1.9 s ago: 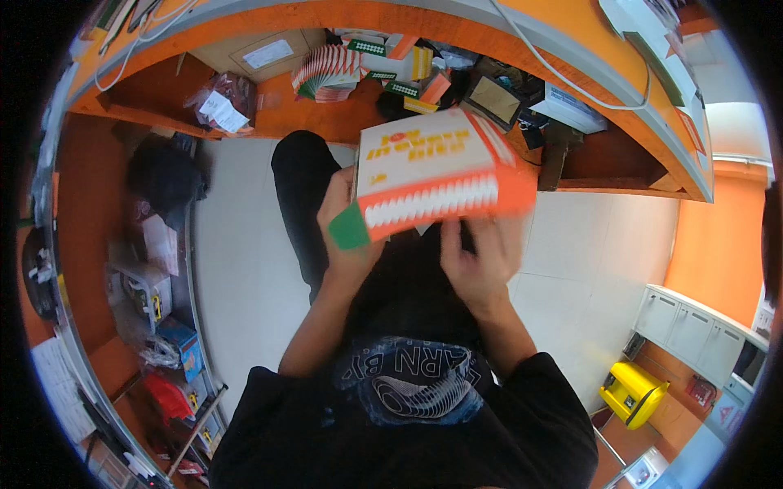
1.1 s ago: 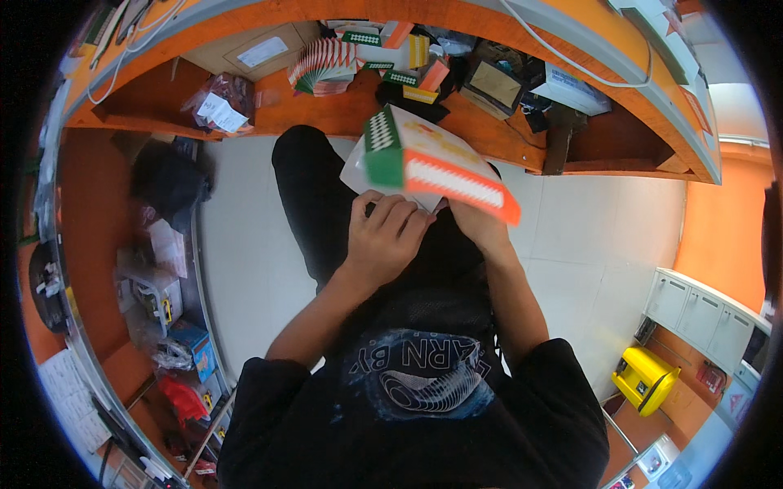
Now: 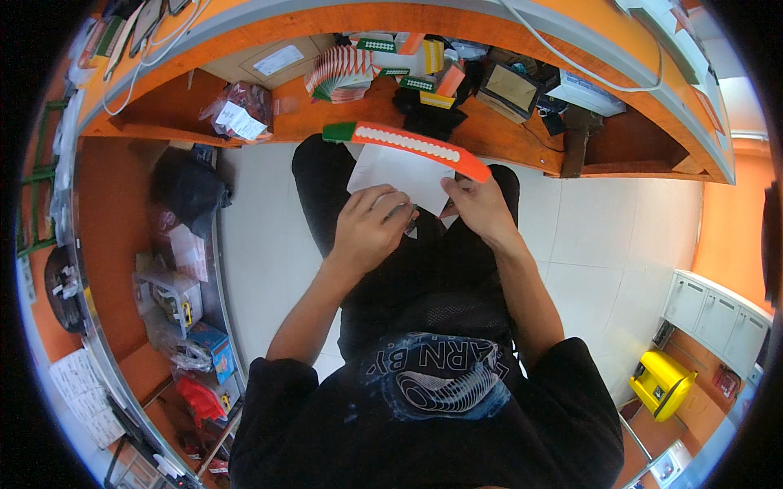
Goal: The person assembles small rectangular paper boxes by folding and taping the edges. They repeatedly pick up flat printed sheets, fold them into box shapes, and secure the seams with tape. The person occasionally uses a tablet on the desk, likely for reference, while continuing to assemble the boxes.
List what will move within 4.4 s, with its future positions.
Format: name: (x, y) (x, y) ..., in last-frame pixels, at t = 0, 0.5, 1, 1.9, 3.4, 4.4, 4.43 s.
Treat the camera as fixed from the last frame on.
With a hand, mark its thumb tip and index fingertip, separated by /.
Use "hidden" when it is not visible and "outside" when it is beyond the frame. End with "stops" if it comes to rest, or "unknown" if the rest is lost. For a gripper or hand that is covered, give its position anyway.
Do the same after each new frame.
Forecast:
printed paper box (white, orange, green, yellow): (406, 169) (364, 211) (366, 238) (347, 249) (441, 186) (425, 247) (425, 245)
left hand: (408, 217)/(409, 208) (407, 247)/(405, 224) (394, 256)/(376, 223) (385, 248)/(378, 225) (381, 189)/(345, 164) (421, 208)/(431, 176) (422, 205)/(431, 175)
right hand: (440, 178)/(442, 160) (415, 221)/(416, 213) (410, 235)/(414, 227) (403, 244)/(405, 242) (513, 159)/(503, 154) (462, 191)/(457, 163) (463, 188)/(459, 162)

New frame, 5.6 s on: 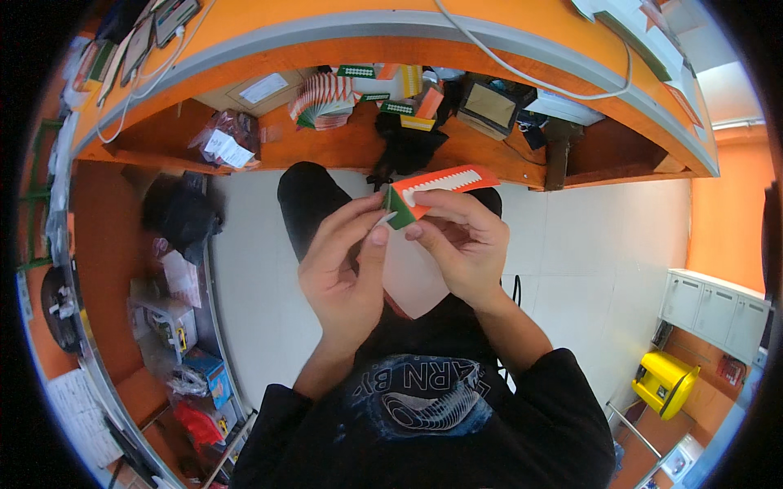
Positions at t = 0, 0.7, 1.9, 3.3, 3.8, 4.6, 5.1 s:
printed paper box (white, orange, green, yellow): (418, 238) (421, 239) (410, 217) (409, 254) (408, 255) (396, 274) (376, 251)
left hand: (381, 232)/(381, 214) (391, 236)/(391, 217) (403, 236)/(408, 214) (392, 236)/(393, 212) (345, 207)/(350, 223) (340, 215)/(340, 225) (369, 233)/(353, 216)
right hand: (409, 233)/(414, 196) (412, 237)/(417, 206) (420, 231)/(416, 197) (407, 225)/(444, 168) (456, 197)/(504, 148) (422, 212)/(422, 205) (390, 241)/(388, 203)

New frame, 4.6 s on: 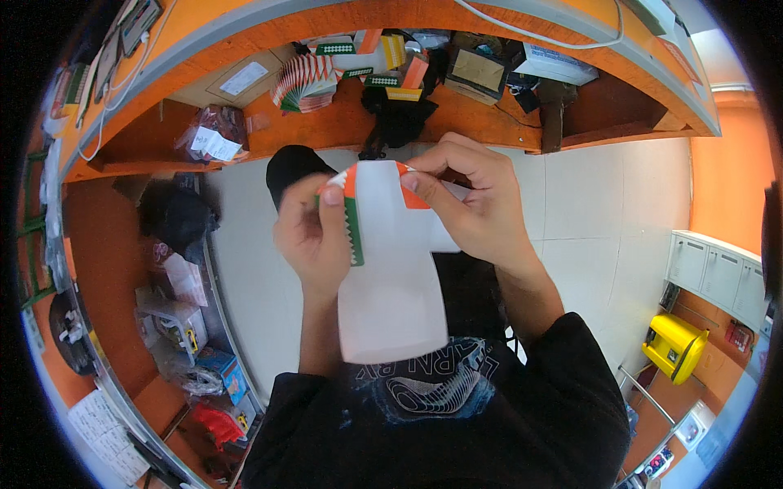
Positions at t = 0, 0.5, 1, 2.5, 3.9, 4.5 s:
printed paper box (white, orange, green, yellow): (389, 251) (366, 228) (370, 236) (367, 233) (384, 215) (407, 228)
left hand: (324, 195)/(327, 205) (357, 211)/(337, 194) (359, 203)/(351, 188) (388, 240)/(380, 215) (395, 225)/(396, 185) (407, 226)/(412, 205)
right hand: (411, 183)/(410, 175) (378, 216)/(371, 176) (400, 220)/(394, 198) (399, 259)/(408, 235) (410, 227)/(419, 212) (397, 222)/(406, 193)

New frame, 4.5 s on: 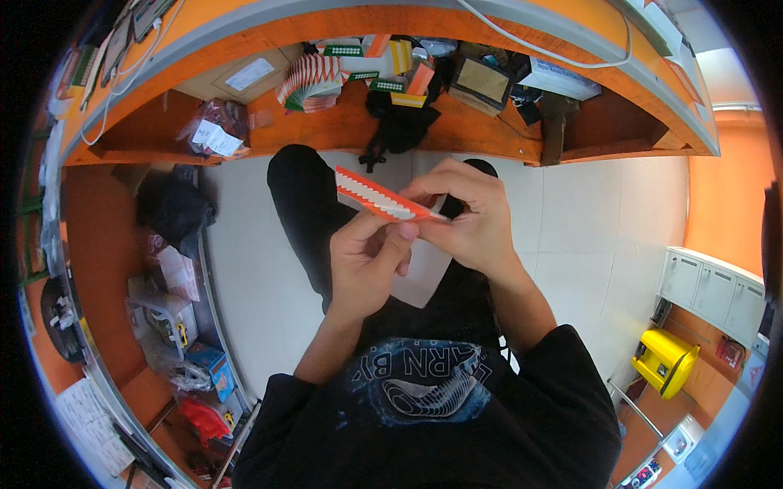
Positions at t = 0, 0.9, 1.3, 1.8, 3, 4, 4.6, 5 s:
printed paper box (white, orange, green, yellow): (410, 232) (422, 224) (438, 147) (401, 85) stops
printed paper box sheet (white, yellow, green, orange): (651, 24) (651, 24) (651, 24) outside hidden (386, 146) (394, 167) (398, 185)
left hand: (409, 230)/(414, 210) (379, 175)/(386, 184) (367, 97)/(381, 105) (393, 117)/(395, 125) (375, 149)/(379, 151) (336, 192)/(346, 157) (385, 204)/(358, 156) (349, 231)/(369, 163)
right hand: (399, 226)/(409, 198) (465, 193)/(469, 196) (552, 136)/(563, 119) (640, 34)/(634, 24) unknown

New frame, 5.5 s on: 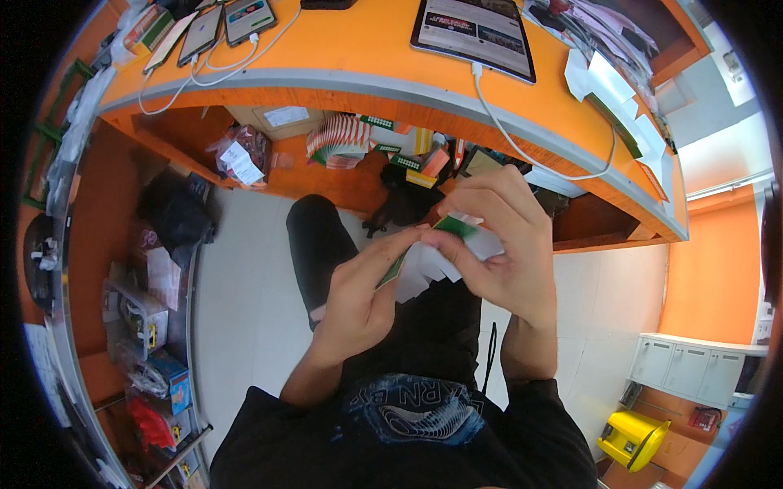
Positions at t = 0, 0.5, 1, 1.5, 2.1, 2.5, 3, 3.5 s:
printed paper box sheet (white, yellow, green, orange): (434, 251) (416, 228) (418, 228) (425, 230) (422, 233) (434, 225) (423, 247) (414, 244)
left hand: (391, 267)/(414, 227) (368, 245)/(360, 230) (394, 255)/(387, 242) (400, 265)/(397, 249) (392, 262)/(391, 247) (405, 270)/(401, 251) (355, 240)/(342, 241) (359, 237)/(325, 224)
right hand: (438, 230)/(451, 211) (416, 245)/(425, 215) (412, 261)/(425, 224) (414, 266)/(431, 233) (413, 265)/(426, 232) (412, 265)/(421, 234) (393, 274)/(388, 243) (457, 237)/(458, 209)

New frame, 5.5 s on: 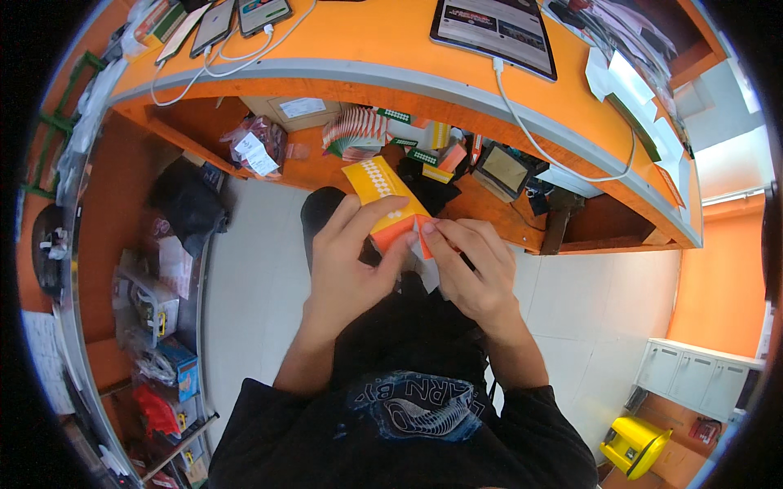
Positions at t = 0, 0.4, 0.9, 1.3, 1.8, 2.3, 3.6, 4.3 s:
printed paper box sheet (white, yellow, green, orange): (394, 214) (396, 230) (392, 236) (384, 223) (381, 225) (385, 218) (422, 238) (418, 246)
left hand: (397, 229)/(403, 202) (394, 236)/(399, 205) (384, 260)/(385, 210) (378, 259)/(381, 231) (390, 265)/(389, 250) (406, 262)/(400, 244) (397, 233)/(394, 224) (406, 238)/(406, 233)
right hand: (434, 254)/(432, 229) (426, 256)/(433, 242) (424, 257)/(423, 239) (412, 277)/(410, 257) (411, 276)/(413, 261) (418, 272)/(424, 260) outside (531, 1)/outside

